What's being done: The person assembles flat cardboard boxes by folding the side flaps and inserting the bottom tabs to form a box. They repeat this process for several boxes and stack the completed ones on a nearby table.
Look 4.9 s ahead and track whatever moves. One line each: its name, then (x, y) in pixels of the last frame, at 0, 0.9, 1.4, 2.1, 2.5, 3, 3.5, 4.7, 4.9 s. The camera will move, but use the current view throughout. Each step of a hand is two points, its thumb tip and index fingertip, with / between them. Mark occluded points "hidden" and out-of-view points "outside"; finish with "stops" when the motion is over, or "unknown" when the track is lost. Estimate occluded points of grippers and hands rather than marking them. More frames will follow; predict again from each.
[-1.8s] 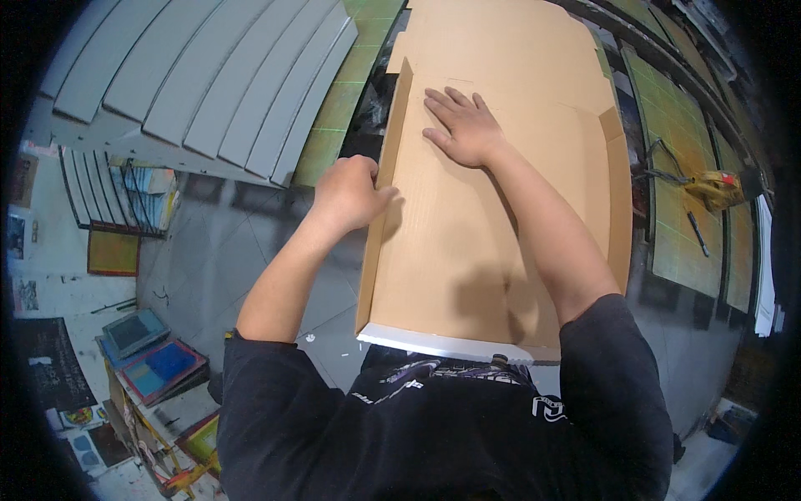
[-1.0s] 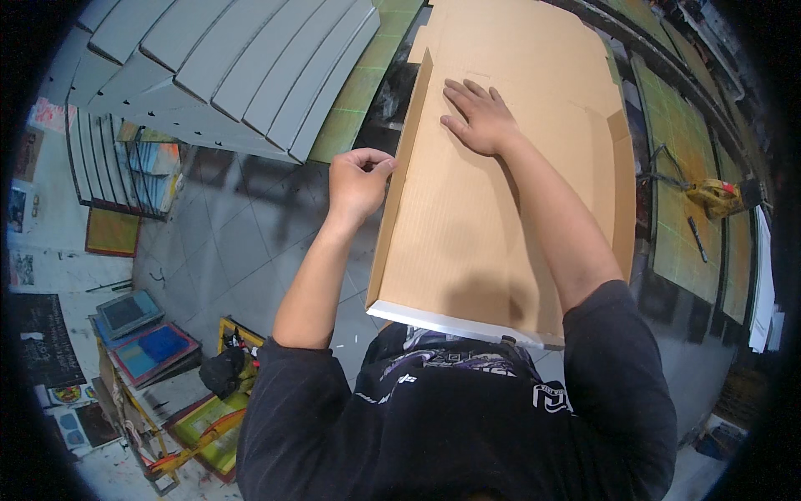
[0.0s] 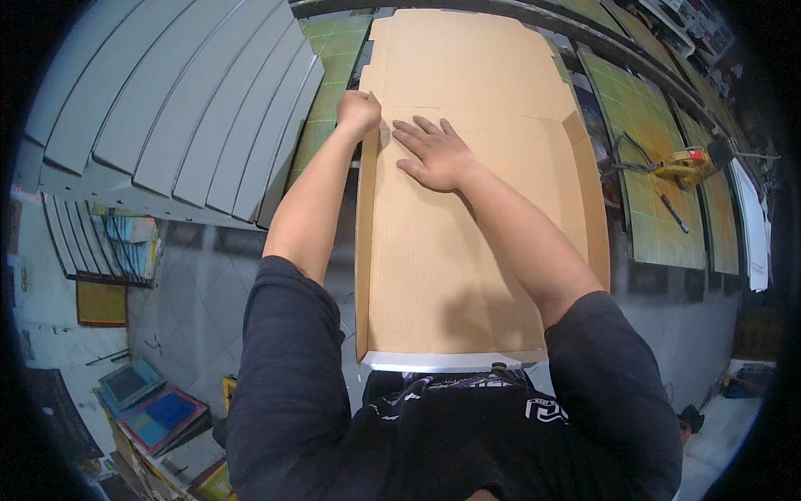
white cardboard pizza box: (473, 200) (470, 197) (473, 200) (476, 189) (470, 182) (481, 147) (510, 131) (496, 199) (506, 195)
left hand: (374, 106)/(373, 109) (373, 112)/(378, 108) (405, 126)/(409, 122) (397, 122)/(393, 125) (380, 98)/(363, 100) (378, 56)/(364, 39) outside (381, 116)/(371, 110) (370, 134)/(367, 124)
right hand: (403, 163)/(399, 129) (389, 159)/(388, 124) (430, 119)/(430, 105) (546, 133)/(543, 135) (545, 104)/(560, 102) (582, 78)/(586, 68) (618, 58)/(630, 52) (595, 154)/(599, 147) (614, 181)/(615, 169)

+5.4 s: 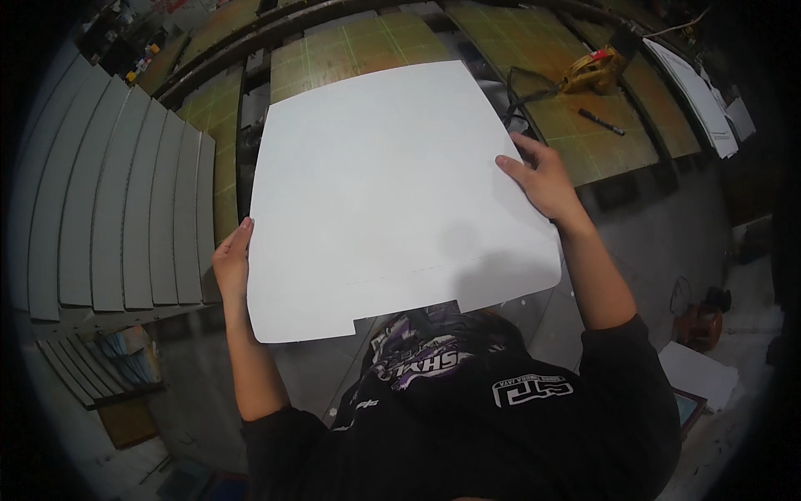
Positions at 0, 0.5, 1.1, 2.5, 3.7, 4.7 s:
white cardboard pizza box: (390, 200) (389, 199) (377, 192) (378, 167) (367, 158) hidden
left hand: (248, 222)/(250, 221) (268, 227)/(256, 219) (323, 314)/(268, 238) (313, 267)/(257, 209) (296, 268)/(269, 248) unknown
right hand: (501, 161)/(508, 138) (500, 156)/(512, 125) (517, 266)/(497, 184) (504, 227)/(499, 157) (484, 231)/(504, 176) unknown

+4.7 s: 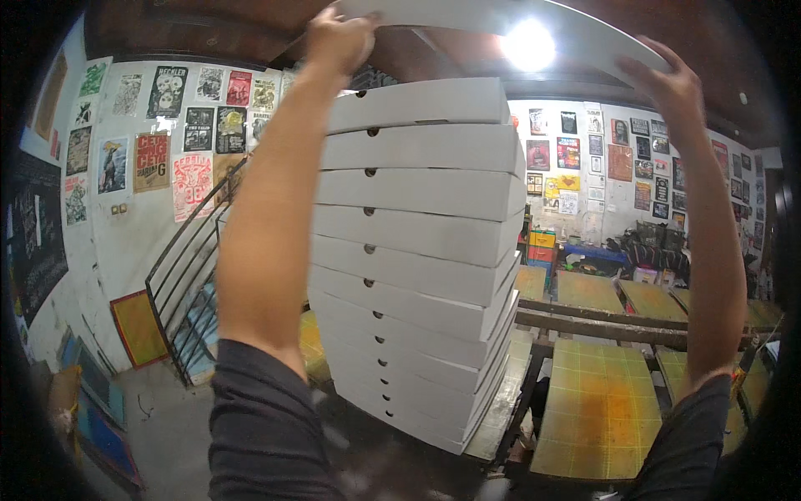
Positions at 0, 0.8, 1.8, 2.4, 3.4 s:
white cardboard pizza box: (501, 23) (386, 69) hidden hidden hidden
left hand: (381, 19)/(355, 16) (292, 93)/(306, 99) (398, 483)/(377, 473) outside unknown
right hand: (629, 67)/(640, 49) (481, 49)/(493, 58) outside unknown

